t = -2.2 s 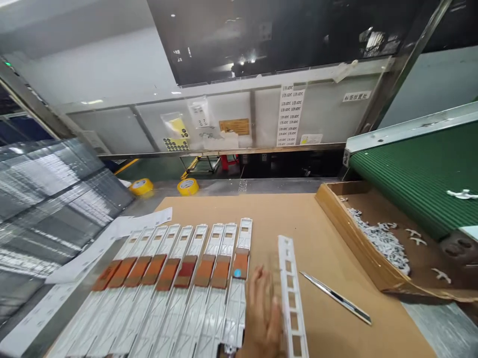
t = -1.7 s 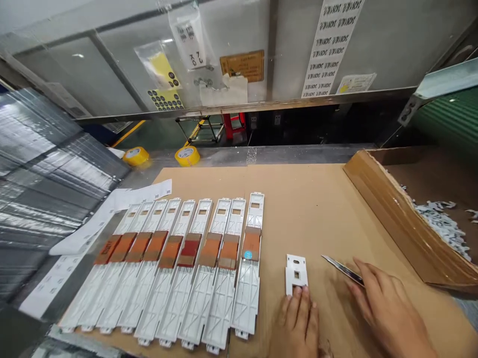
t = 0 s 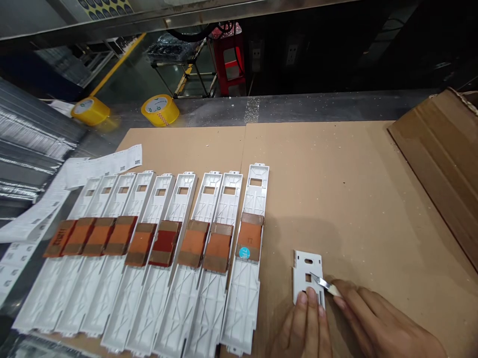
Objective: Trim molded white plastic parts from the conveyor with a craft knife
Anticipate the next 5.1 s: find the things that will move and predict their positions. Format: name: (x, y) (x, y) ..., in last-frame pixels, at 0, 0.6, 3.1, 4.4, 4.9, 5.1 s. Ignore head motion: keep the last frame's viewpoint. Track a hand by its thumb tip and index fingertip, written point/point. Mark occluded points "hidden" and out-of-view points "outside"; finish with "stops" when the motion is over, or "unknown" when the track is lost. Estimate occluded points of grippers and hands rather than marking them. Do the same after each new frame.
white plastic part with square cutouts: (309, 298) (309, 300) (315, 307) (312, 289) stops
craft knife: (335, 291) (334, 292) (401, 344) (347, 286) (344, 283) (343, 284)
left hand: outside/(323, 308) outside/(322, 306) (306, 355)/(321, 338) (313, 327)/(322, 301) stops
right hand: (347, 312)/(335, 286) (351, 307)/(333, 285) (391, 337)/(374, 306) (351, 295)/(344, 289) (344, 292)/(345, 291) (344, 294)/(344, 293)

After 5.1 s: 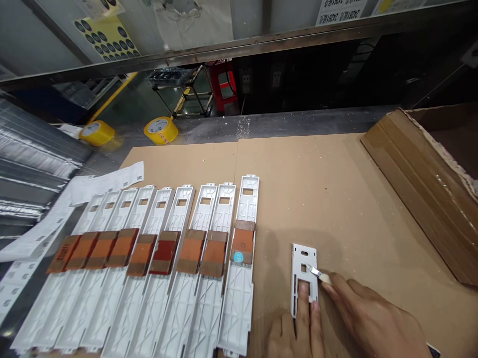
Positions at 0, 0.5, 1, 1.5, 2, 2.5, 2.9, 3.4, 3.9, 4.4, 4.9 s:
craft knife: (326, 279) (326, 279) (326, 278) (325, 277) (331, 273) (325, 257) (328, 258) (329, 275) stops
right hand: (330, 291)/(332, 291) (336, 290)/(332, 289) (330, 287)/(330, 289) (329, 284)/(327, 287) (329, 280)/(322, 278) (313, 256)/(314, 261) (313, 258)/(314, 260) (333, 281)/(324, 281) (329, 277)/(327, 284) (326, 277)/(324, 287) (324, 274)/(323, 286)

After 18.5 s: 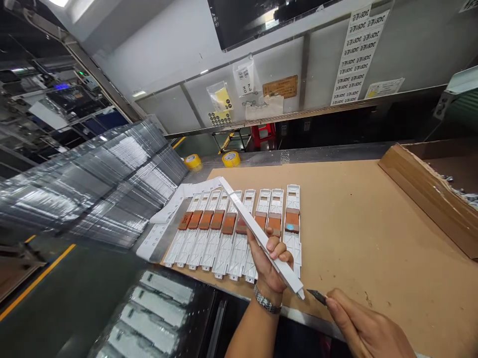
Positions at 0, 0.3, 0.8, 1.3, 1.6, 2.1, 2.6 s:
craft knife: (324, 300) (324, 303) (324, 304) (324, 305) (324, 304) (340, 305) (359, 306)
left hand: (248, 229)/(268, 232) (250, 230)/(270, 233) (253, 229)/(273, 234) (255, 228)/(275, 235) (254, 228)/(276, 236) (256, 227)/(277, 234) (291, 242)/(283, 235)

